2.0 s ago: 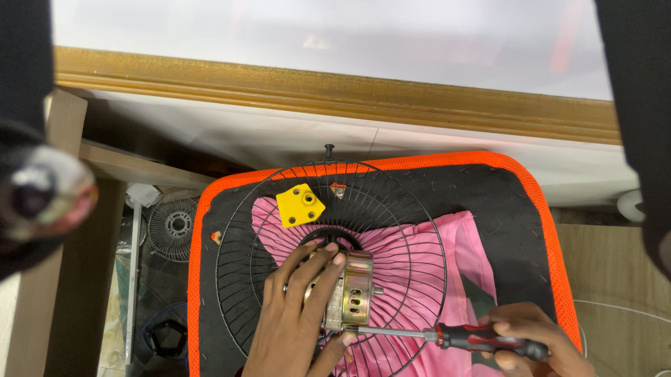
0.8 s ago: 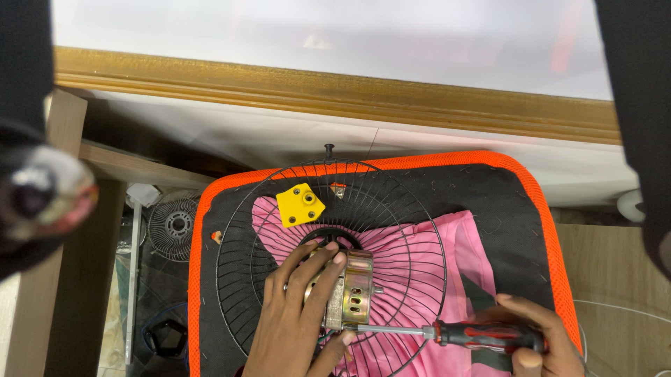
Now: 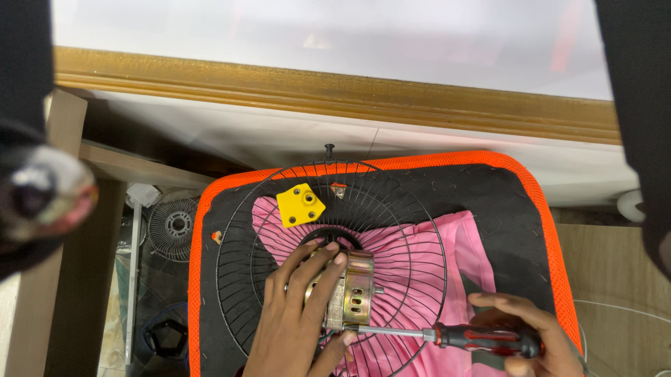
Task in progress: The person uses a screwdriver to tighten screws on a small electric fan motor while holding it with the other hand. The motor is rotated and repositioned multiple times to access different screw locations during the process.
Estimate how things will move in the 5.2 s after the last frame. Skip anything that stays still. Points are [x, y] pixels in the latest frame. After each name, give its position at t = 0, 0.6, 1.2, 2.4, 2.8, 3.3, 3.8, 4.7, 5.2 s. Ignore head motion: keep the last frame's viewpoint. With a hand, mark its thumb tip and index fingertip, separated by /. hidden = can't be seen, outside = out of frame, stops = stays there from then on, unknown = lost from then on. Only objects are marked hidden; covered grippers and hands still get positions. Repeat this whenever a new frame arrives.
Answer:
red and black screwdriver: [457, 336] [456, 339] [458, 341] [458, 340] [457, 339] [459, 342] [460, 342] [499, 329] [493, 318]
metal electric fan motor: [341, 290] [341, 290] [339, 290] [339, 290] [339, 290] [340, 290] [340, 291] [341, 278] [339, 272]
left hand: [353, 338]/[339, 255] [352, 340]/[339, 256] [354, 335]/[335, 252] [352, 338]/[337, 255] [351, 339]/[337, 255] [351, 339]/[338, 256] [352, 341]/[337, 256] [351, 321]/[327, 250] [349, 320]/[365, 276]
right hand: [513, 370]/[506, 317] [489, 359]/[505, 305] [507, 365]/[506, 320] [514, 351]/[512, 304] [511, 350]/[512, 305] [509, 359]/[508, 313] [495, 359]/[515, 331] [564, 326]/[551, 315] [548, 320]/[545, 311]

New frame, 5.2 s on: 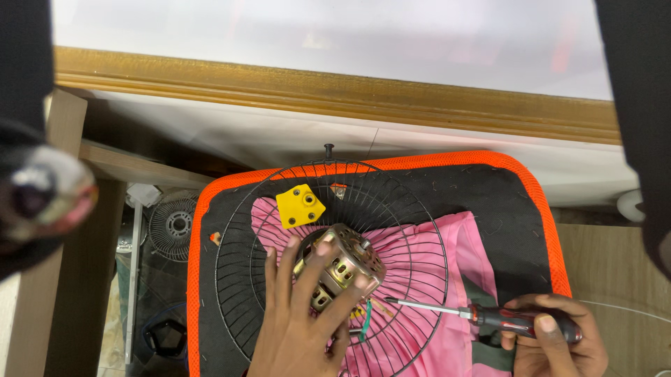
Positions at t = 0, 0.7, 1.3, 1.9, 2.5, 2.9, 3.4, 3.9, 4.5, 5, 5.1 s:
red and black screwdriver: [491, 316] [491, 317] [480, 319] [476, 315] [479, 314] [482, 320] [480, 317] [479, 315] stops
metal electric fan motor: [338, 271] [332, 283] [338, 290] [339, 295] stops
left hand: [348, 319]/[364, 275] [350, 320]/[303, 269] [353, 337]/[303, 240] [359, 343]/[331, 248] stops
right hand: [546, 318]/[542, 310] [546, 320]/[542, 314] [533, 325]/[532, 319] [521, 324]/[524, 301] [520, 328]/[547, 300] [520, 342]/[564, 294] [525, 336]/[539, 297] [546, 345]/[537, 292] [547, 332]/[532, 288] [530, 319]/[531, 287] [524, 329]/[545, 299]

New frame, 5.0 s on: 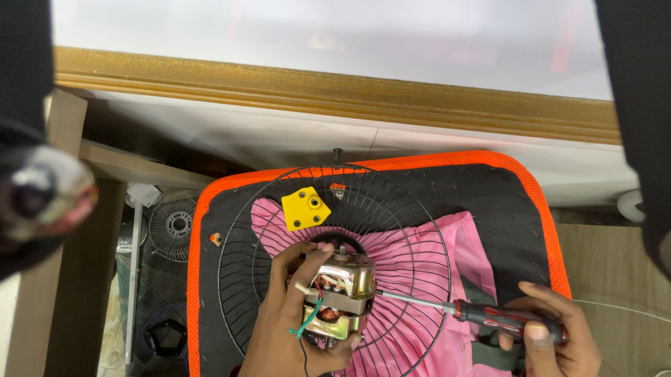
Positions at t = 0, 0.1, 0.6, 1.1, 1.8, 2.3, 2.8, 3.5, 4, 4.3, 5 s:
right hand: [529, 318]/[530, 286] [523, 329]/[544, 299] [524, 324]/[538, 285] [532, 310]/[526, 277] [531, 322]/[535, 273] [533, 305]/[517, 285] [528, 310]/[511, 280] [519, 320]/[526, 280] [521, 324]/[517, 289] [521, 312]/[509, 287] [512, 320]/[524, 264]

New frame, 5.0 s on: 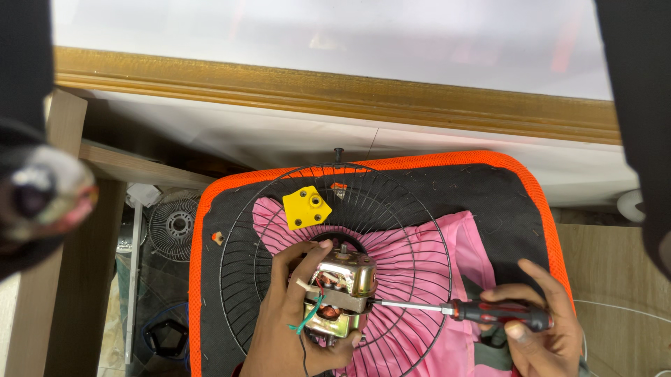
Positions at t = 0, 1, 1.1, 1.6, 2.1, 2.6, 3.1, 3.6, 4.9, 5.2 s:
red and black screwdriver: [472, 311] [472, 309] [471, 310] [471, 310] [470, 312] [470, 310] [485, 321] [474, 319] [478, 313] [475, 332]
right hand: [513, 320]/[525, 264] [503, 325]/[520, 290] [507, 330]/[521, 288] [519, 321]/[521, 278] [527, 315]/[515, 280] [523, 323]/[522, 280] [546, 334]/[544, 309] [530, 331]/[525, 302] [538, 317]/[526, 309] [532, 325]/[520, 317]

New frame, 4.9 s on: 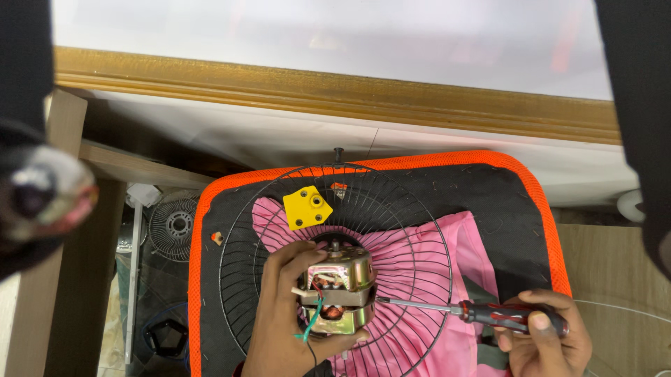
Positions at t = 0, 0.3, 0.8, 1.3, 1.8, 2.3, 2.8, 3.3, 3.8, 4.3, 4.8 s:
red and black screwdriver: [479, 313] [477, 332] [473, 326] [493, 318] [487, 322] [490, 330] stops
metal electric fan motor: [339, 292] [336, 289] [341, 285] [337, 279] stops
left hand: [363, 339]/[319, 253] [368, 335]/[308, 250] [347, 335]/[320, 246] [370, 327]/[303, 254] [372, 323]/[313, 243] [372, 319]/[358, 263] [372, 316]/[356, 265] [372, 319]/[351, 267] stops
right hand: [539, 317]/[527, 309] [533, 325]/[521, 317] [530, 324]/[520, 315] [543, 324]/[539, 319] [544, 325]/[534, 324] [548, 329]/[539, 326] [546, 327]/[538, 327] [550, 328]/[541, 323] [545, 326]/[539, 324] [551, 327]/[540, 327] [550, 326]/[541, 332]

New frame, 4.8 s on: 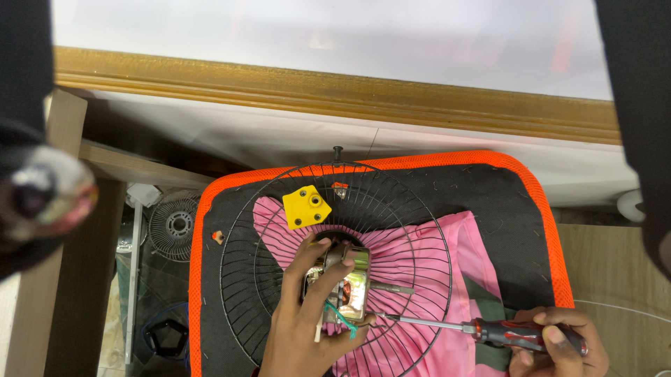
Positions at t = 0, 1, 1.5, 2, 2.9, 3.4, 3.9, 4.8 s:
red and black screwdriver: [491, 332] [491, 331] [488, 326] [491, 324] [485, 284] [484, 285] [477, 281] [480, 288]
metal electric fan motor: [334, 283] [335, 283] [335, 283] [335, 283] [332, 256] [331, 258] stops
left hand: [370, 323]/[352, 267] [371, 322]/[353, 265] [363, 323]/[353, 263] [367, 323]/[353, 264] [354, 295]/[352, 235] [358, 290]/[324, 245] [364, 290]/[321, 232] [365, 296]/[323, 238]
right hand: [550, 327]/[541, 332] [547, 340]/[551, 313] [546, 333]/[550, 311] [530, 335]/[557, 307] [551, 298]/[557, 276] [539, 284]/[543, 278] [525, 298]/[545, 270] [541, 289]/[533, 279]

